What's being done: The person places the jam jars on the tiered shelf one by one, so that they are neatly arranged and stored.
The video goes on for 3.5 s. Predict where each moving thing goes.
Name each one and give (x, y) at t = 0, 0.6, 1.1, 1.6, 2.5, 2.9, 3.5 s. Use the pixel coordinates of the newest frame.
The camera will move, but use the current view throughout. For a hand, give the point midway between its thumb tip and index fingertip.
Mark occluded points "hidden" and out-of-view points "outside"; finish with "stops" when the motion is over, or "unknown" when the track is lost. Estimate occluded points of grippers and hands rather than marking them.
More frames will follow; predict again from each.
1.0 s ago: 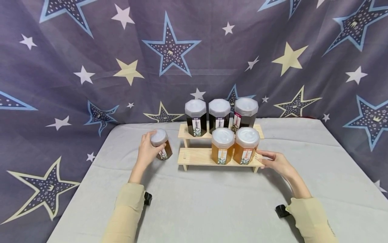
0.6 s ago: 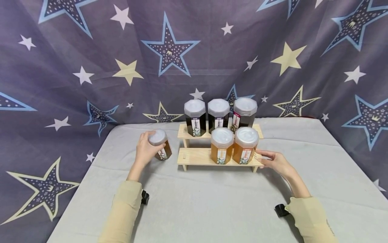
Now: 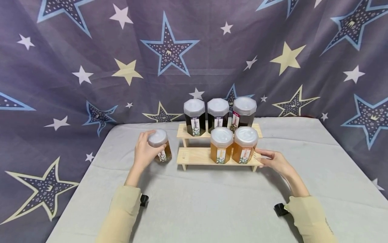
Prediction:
amber jam jar with gray lid: (160, 146) (163, 146) (170, 145) (184, 145) (193, 145) (195, 146) (196, 147)
left hand: (155, 138) (157, 138) (164, 137) (179, 137) (189, 137) (191, 138) (192, 138)

